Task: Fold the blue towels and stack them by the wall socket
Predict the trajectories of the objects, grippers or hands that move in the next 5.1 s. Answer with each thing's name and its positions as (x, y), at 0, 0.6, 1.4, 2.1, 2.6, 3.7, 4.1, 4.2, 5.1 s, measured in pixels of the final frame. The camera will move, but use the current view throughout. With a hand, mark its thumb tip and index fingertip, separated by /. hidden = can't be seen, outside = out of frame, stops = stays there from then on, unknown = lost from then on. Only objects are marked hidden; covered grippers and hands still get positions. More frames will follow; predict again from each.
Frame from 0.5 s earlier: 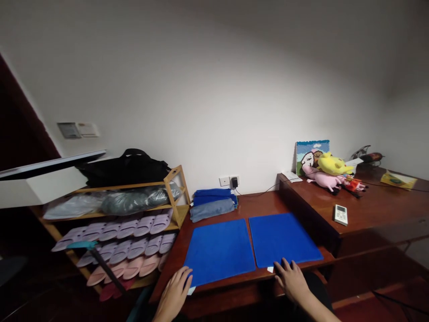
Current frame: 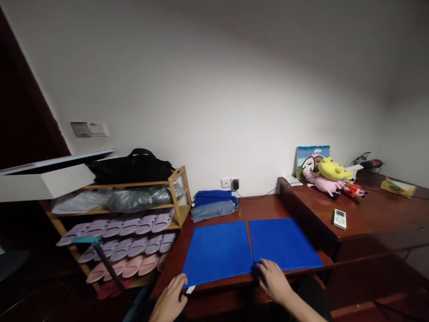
royal blue folded towel: (219, 252) (215, 255) (261, 271) (281, 206) (282, 237) (281, 244) (276, 233) (275, 227) (268, 207)
left hand: (178, 298)/(189, 285) (173, 285)/(176, 284) (212, 246)/(213, 243) (250, 211)/(257, 211) (259, 263)/(265, 263) (251, 262)/(254, 262) (198, 248)/(199, 244) (196, 248)/(195, 243) (196, 252)/(195, 246)
right hand: (262, 277)/(255, 265) (248, 272)/(244, 275) (310, 237)/(297, 229) (315, 205)/(310, 201) (319, 261)/(315, 261) (287, 271)/(283, 254) (274, 251)/(271, 242) (272, 243)/(269, 235) (264, 216)/(262, 213)

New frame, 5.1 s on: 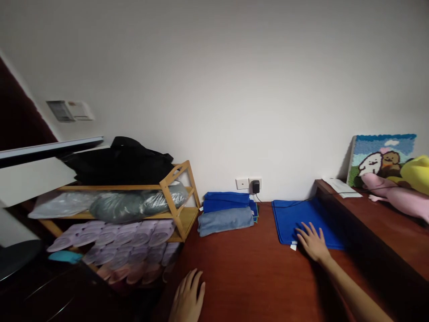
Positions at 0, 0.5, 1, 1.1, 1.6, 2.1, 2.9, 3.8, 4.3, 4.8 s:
gray-blue towel with white lettering: (226, 221) (222, 223) (233, 284) (239, 291) outside outside hidden hidden hidden outside
left hand: (201, 284)/(201, 271) (200, 286)/(202, 273) (199, 285)/(202, 277) (203, 291)/(205, 281) outside outside outside outside outside (131, 321)/(139, 309)
right hand: (296, 236)/(293, 229) (235, 239)/(235, 231) outside outside outside outside outside unknown

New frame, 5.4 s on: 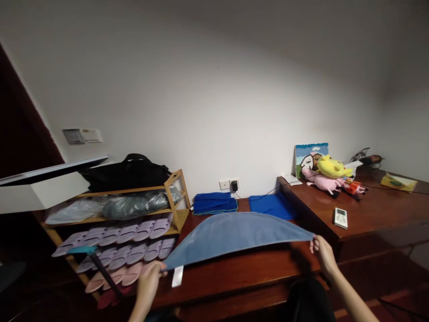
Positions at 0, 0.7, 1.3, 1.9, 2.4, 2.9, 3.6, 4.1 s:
gray-blue towel with white lettering: (238, 233) (235, 258) (236, 253) (240, 250) stops
left hand: (160, 265)/(161, 268) (166, 291)/(164, 303) (171, 264)/(174, 261) (189, 247)/(192, 239) (198, 237)/(197, 238) (195, 243)/(197, 237) (195, 242)/(196, 238) (192, 243)/(193, 238)
right hand: (312, 234)/(314, 241) (310, 269)/(316, 277) (285, 230)/(282, 228) (284, 233)/(284, 227) (282, 233)/(281, 227) (282, 232)/(281, 226) (237, 235)/(234, 227) (250, 236)/(248, 229)

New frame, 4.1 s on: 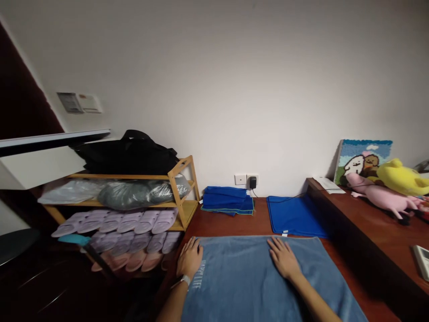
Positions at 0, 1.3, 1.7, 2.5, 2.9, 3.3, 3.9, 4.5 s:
right hand: (271, 251)/(267, 240) (306, 245)/(308, 235) (236, 254)/(236, 241) (309, 249)/(311, 239) (301, 242)/(302, 235) (294, 248)/(292, 237) (307, 246)/(309, 236) (294, 248)/(296, 235)

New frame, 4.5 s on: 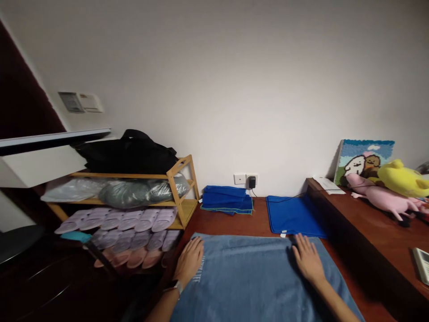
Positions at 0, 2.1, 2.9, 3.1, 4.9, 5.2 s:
gray-blue towel with white lettering: (257, 279) (257, 279) (254, 267) (253, 267) hidden (211, 280)
right hand: (292, 247)/(294, 234) (330, 274)/(323, 262) (315, 242)/(311, 236) (317, 239)/(311, 235) unknown

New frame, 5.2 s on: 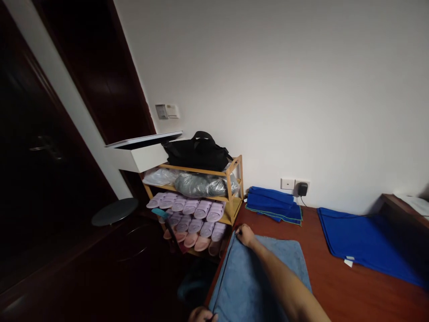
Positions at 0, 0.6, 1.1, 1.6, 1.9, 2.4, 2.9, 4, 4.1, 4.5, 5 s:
gray-blue towel with white lettering: (259, 280) (264, 292) (287, 315) outside outside outside outside outside (325, 301) (298, 288) (297, 290)
right hand: (239, 236)/(235, 235) (258, 250)/(253, 246) (422, 294)/(380, 266) unknown

